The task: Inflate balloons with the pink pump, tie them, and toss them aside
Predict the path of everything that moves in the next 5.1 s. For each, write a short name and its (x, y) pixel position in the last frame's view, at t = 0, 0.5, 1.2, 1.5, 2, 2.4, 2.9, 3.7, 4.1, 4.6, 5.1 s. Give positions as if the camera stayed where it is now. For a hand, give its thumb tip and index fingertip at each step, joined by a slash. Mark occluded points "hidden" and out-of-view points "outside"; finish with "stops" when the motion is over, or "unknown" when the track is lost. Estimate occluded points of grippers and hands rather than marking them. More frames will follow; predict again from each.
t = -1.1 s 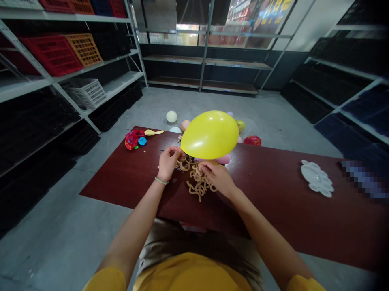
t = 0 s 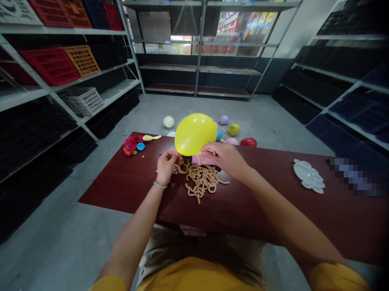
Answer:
bright yellow balloon: (196, 134) (198, 142) (195, 132) (192, 132) (217, 139) (206, 121) (196, 120) (205, 136) (195, 137) (193, 139) (227, 166)
short tan rope piece: (200, 157) (179, 135) (173, 148) (177, 149) (181, 147) (193, 149) (194, 148) (201, 148) (201, 143) (201, 145) (200, 149)
left hand: (179, 152)/(177, 154) (178, 153)/(178, 155) (176, 154)/(177, 153) (178, 153)/(179, 152) (185, 152)/(185, 154) (189, 143)/(186, 146) (190, 144)/(188, 146) (198, 150)/(194, 153) (196, 149)/(195, 144) (198, 153)/(197, 151) (208, 164)/(206, 169)
right hand: (205, 152)/(201, 156) (181, 121)/(179, 127) (174, 146)/(175, 149) (178, 145)/(178, 150) (188, 149)/(186, 149) (200, 148)/(194, 151) (196, 155)/(199, 151) (210, 147)/(205, 151) (211, 142)/(207, 145) (210, 143)/(207, 148) (196, 145)/(212, 151)

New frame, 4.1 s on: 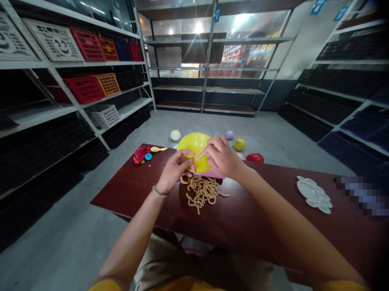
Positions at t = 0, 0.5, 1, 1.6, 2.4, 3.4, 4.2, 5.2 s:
bright yellow balloon: (194, 150) (193, 151) (220, 175) (219, 174) (208, 171) (195, 138) (200, 157) (197, 138)
short tan rope piece: (199, 155) (199, 157) (198, 160) (195, 158) (183, 150) (181, 158) (182, 157) (187, 156)
left hand: (195, 160)/(194, 156) (196, 163)/(196, 162) (205, 173)/(203, 178) (199, 164)/(199, 174) (182, 151)/(182, 156) (188, 159)/(187, 158) (182, 154)/(181, 153) (181, 152)/(179, 154)
right hand: (208, 155)/(205, 157) (206, 155)/(204, 159) (194, 156)/(209, 162) (187, 144)/(201, 159) (184, 143)/(197, 152) (188, 151)/(186, 154) (186, 158)/(191, 161) (199, 154)/(199, 158)

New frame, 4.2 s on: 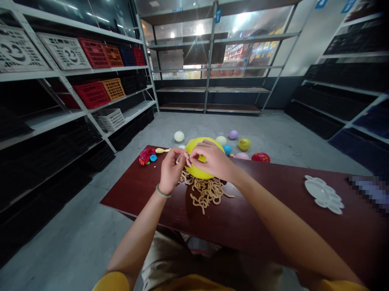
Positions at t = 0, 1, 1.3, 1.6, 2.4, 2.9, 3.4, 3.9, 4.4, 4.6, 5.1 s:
bright yellow balloon: (204, 157) (200, 139) (186, 128) (205, 139) (234, 137) (214, 155) stops
cream balloon: (161, 150) (161, 150) (161, 150) (161, 150) (161, 150) (161, 150) (160, 149) (163, 153) (188, 165) (203, 166) (206, 168)
short tan rope piece: (186, 157) (191, 157) (190, 153) (211, 161) hidden hidden hidden hidden hidden hidden hidden
left hand: (186, 155)/(186, 154) (185, 152)/(183, 154) (191, 153)/(190, 154) (214, 162)/(214, 163) (202, 151)/(203, 150) (170, 158)/(172, 157) (146, 161)/(148, 159) (149, 161)/(150, 159) (191, 162)/(190, 161) (205, 167)/(202, 167) (197, 169)/(196, 166)
right hand: (190, 158)/(195, 161) (203, 154)/(203, 158) (215, 143)/(224, 133) (218, 149)/(234, 139) (228, 138)/(227, 137) (188, 154)/(186, 153) (163, 154)/(164, 149) (163, 154)/(165, 151) (191, 159)/(190, 157) (212, 166)/(212, 165) (215, 168)/(216, 167)

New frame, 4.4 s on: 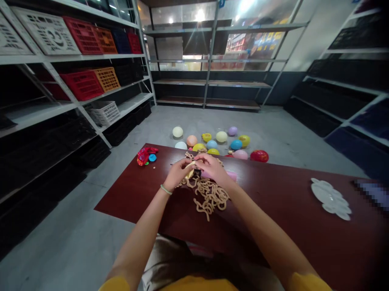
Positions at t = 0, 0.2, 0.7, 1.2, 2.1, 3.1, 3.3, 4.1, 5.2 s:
cream balloon: (191, 169) (208, 170) (211, 172) (213, 175) (152, 161) (164, 161) (162, 161) (153, 136) (145, 143)
pink hand pump: (218, 175) (218, 175) (218, 175) (218, 175) (210, 173) (205, 180) (205, 180) (204, 179) (207, 194)
left hand: (194, 165)/(193, 163) (210, 170)/(207, 170) (201, 172)/(200, 169) (211, 173)/(222, 178) (159, 157)/(160, 154) (162, 158)/(166, 156) (166, 157)/(168, 156) (160, 137)/(165, 142) (156, 145)/(157, 150)
right hand: (195, 163)/(194, 160) (218, 170)/(217, 168) (221, 172)/(221, 171) (215, 175)/(214, 175) (216, 179)/(213, 167) (211, 186)/(207, 172) (211, 186)/(207, 172) (210, 192)/(205, 175) (207, 199)/(203, 193)

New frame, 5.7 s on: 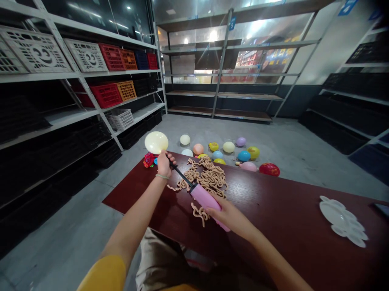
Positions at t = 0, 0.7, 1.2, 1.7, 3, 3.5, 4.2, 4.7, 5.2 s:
cream balloon: (156, 142) (157, 143) (170, 144) (155, 139) (168, 142) (161, 144) (157, 140) (168, 137) (169, 143)
pink hand pump: (206, 201) (207, 200) (205, 194) (213, 206) (205, 199) (211, 197) (220, 206) (214, 205) (209, 197)
left hand: (166, 150)/(167, 154) (171, 151)/(171, 154) (181, 155)/(182, 161) (165, 147)/(166, 151) (177, 154)/(179, 159) (180, 153)/(182, 159) (173, 152)/(175, 157) (176, 152)/(179, 157) (184, 157)/(186, 163)
right hand: (206, 209)/(203, 197) (207, 206)/(204, 195) (203, 193)/(201, 188) (214, 208)/(211, 196) (206, 204)/(205, 187) (210, 195)/(208, 186) (218, 205)/(215, 192) (215, 208)/(212, 192) (207, 195)/(204, 186)

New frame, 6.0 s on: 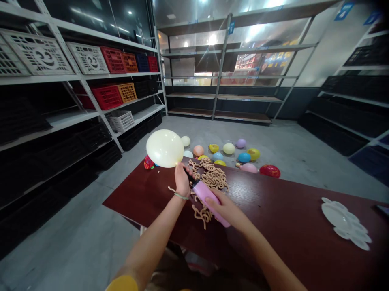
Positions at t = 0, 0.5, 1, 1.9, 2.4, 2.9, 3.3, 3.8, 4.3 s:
cream balloon: (165, 148) (150, 145) (166, 141) (183, 148) (258, 187) (210, 157) (196, 149) (202, 148) (205, 146)
pink hand pump: (208, 199) (223, 210) (209, 195) (207, 172) (215, 176) stops
short tan rope piece: hidden hidden hidden hidden hidden hidden (212, 180) (216, 177) (232, 178)
left hand: (182, 161)/(184, 166) (170, 155)/(172, 159) (176, 158)/(180, 162) (198, 175)/(201, 182) (238, 221)/(245, 238) (210, 190)/(212, 198) (197, 179)/(200, 186) (200, 176)/(203, 184) (203, 173)/(204, 182)
right hand: (207, 199)/(204, 190) (221, 214)/(215, 200) (208, 198)/(204, 185) (206, 175)/(208, 166) unknown

